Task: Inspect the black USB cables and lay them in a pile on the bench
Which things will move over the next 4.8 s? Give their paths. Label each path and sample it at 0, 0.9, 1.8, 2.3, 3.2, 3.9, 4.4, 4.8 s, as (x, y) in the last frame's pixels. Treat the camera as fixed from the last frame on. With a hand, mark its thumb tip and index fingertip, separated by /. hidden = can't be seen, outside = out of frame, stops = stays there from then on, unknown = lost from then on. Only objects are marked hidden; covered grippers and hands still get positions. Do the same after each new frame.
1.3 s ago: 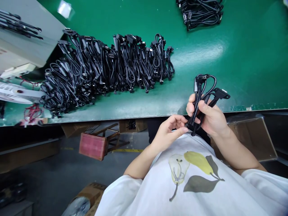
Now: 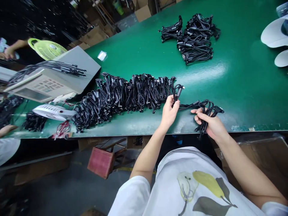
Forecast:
bunch of black USB cables: (207, 117) (215, 123) (206, 142) (200, 140) (204, 145) (204, 144) (205, 150) (203, 151)
coiled black USB cable: (176, 95) (195, 102) (186, 139) (181, 143) (184, 143) (185, 150) (183, 153) (183, 152)
left hand: (177, 100)/(177, 99) (196, 107)/(193, 104) (185, 134)/(178, 129) (180, 134)/(177, 132) (183, 136)/(181, 136) (185, 138)/(178, 141) (177, 136)/(183, 132) (178, 137)/(184, 134)
right hand: (198, 113)/(198, 114) (206, 117)/(206, 117) (189, 146)/(194, 143) (186, 143)/(190, 143) (190, 149)/(194, 149) (191, 153)/(195, 152) (191, 156)/(194, 157) (190, 156)/(193, 156)

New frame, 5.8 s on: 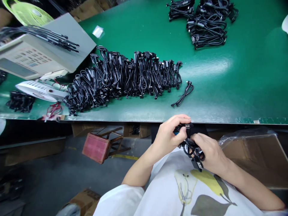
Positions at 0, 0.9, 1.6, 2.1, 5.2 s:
bunch of black USB cables: (197, 154) (202, 155) (208, 145) (219, 128) (218, 139)
coiled black USB cable: (188, 138) (188, 141) (192, 140) (204, 119) (210, 118)
left hand: (183, 128)/(191, 124) (184, 127)/(193, 125) (182, 124)/(189, 119) (203, 151)/(197, 141) (200, 133)/(196, 137)
right hand: (197, 148)/(192, 147) (195, 150)/(199, 152) (194, 145)/(196, 146) (200, 128)/(205, 127) (197, 138)/(197, 130)

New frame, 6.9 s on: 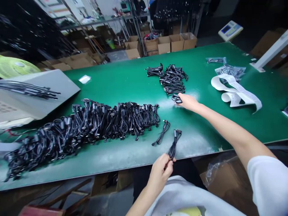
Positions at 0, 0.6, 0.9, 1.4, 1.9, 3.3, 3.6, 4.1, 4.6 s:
bunch of black USB cables: (177, 99) (175, 90) hidden hidden hidden hidden hidden hidden hidden
coiled black USB cable: (174, 144) (171, 137) (199, 142) (276, 102) (252, 109) hidden hidden hidden hidden
coiled black USB cable: (162, 133) (162, 133) (162, 133) (162, 133) (165, 129) (185, 156) (188, 156) (182, 187) (184, 186)
left hand: (170, 161)/(175, 163) (167, 151)/(172, 153) (195, 159)/(200, 161) (169, 147)/(165, 134) (162, 139)/(163, 134) (166, 174)/(168, 173) (168, 172)/(170, 172) (168, 162)/(171, 152) (165, 159)/(165, 162)
right hand: (177, 104)/(180, 98) (180, 94)/(178, 92) (200, 142)/(192, 137) (278, 107)/(278, 102) (263, 113)/(261, 111) (175, 159)/(175, 161) (179, 158)/(176, 160) (173, 169)/(175, 186) (173, 164)/(168, 184)

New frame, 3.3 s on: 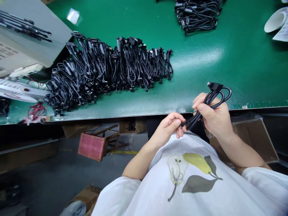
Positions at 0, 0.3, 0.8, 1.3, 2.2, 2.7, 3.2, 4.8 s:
coiled black USB cable: (208, 105) (210, 106) (198, 132) (200, 132) (185, 110) (184, 112) (182, 113) (194, 93)
left hand: (182, 120)/(182, 121) (184, 119)/(185, 121) (185, 110)/(188, 102) (181, 107)/(181, 111) (185, 111)/(193, 103) (179, 110)/(186, 106) (183, 111)/(185, 108) (89, 53)/(88, 51)
right hand: (196, 105)/(195, 108) (202, 104)/(197, 107) (192, 115)/(192, 130) (190, 112)/(183, 128) (181, 115)/(182, 112) (185, 113)/(184, 112) (186, 111)/(186, 108) (193, 94)/(190, 91)

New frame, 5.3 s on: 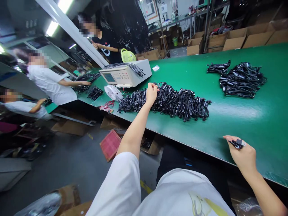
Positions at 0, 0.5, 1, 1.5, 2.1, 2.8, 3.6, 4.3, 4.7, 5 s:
coiled black USB cable: (237, 143) (241, 150) (229, 172) (223, 156) (255, 156) (260, 156) (235, 158) (237, 167) (232, 156) (228, 159)
coiled black USB cable: (156, 88) (182, 112) (206, 149) (214, 161) (237, 149) (249, 159) (225, 158) (226, 167) (224, 156) hidden
coiled black USB cable: hidden hidden hidden hidden hidden (177, 94) (216, 148) (214, 161) (213, 148) (216, 149)
left hand: (157, 87)/(158, 86) (182, 110)/(183, 105) (198, 139)/(199, 131) (205, 145)/(208, 137) (224, 174)/(222, 173) (184, 102)/(180, 97) (214, 142)/(213, 132) (212, 142)/(216, 140) (217, 150)/(215, 143) (218, 150)/(215, 145)
right hand: (228, 139)/(225, 137) (219, 143)/(214, 138) (210, 167)/(204, 158) (213, 161)/(203, 160) (234, 148)/(228, 147) (237, 159)/(236, 157) (213, 157)/(219, 161) (212, 167)/(219, 170) (213, 157)/(211, 149) (208, 155)/(210, 146)

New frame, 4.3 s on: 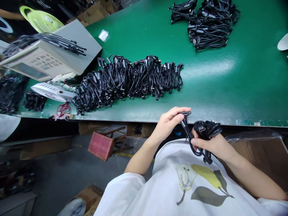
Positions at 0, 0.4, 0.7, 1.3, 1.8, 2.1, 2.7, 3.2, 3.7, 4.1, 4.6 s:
coiled black USB cable: (212, 131) (207, 122) (204, 124) (212, 113) (244, 113) (254, 118) (258, 122) (229, 118) (231, 114) (224, 126) (216, 127)
coiled black USB cable: (202, 134) (199, 125) hidden hidden hidden hidden hidden hidden hidden hidden hidden
coiled black USB cable: (190, 134) (187, 121) (192, 120) (196, 112) (218, 112) (226, 116) (227, 119) (214, 122) (215, 119) hidden hidden
coiled black USB cable: hidden hidden hidden hidden hidden hidden hidden (148, 75) (189, 97) (202, 134) (198, 140)
left hand: (184, 116)/(190, 111) (190, 123)/(188, 115) (192, 122)/(189, 117) (189, 125)/(187, 109) (207, 141)/(206, 141) (198, 133)/(198, 133) (198, 135)/(198, 128) (161, 83)/(155, 78) (179, 108)/(180, 103) (191, 124)/(192, 110) (188, 119)/(187, 117)
right hand: (189, 141)/(196, 140) (187, 131)/(187, 121) (185, 128)/(187, 118) (192, 116)/(193, 108) (221, 106)/(212, 107) (229, 116)/(227, 102) (222, 124)/(224, 109) (207, 127)/(209, 126) (208, 116)/(207, 114) (201, 132)/(197, 125) (193, 135)/(194, 133)

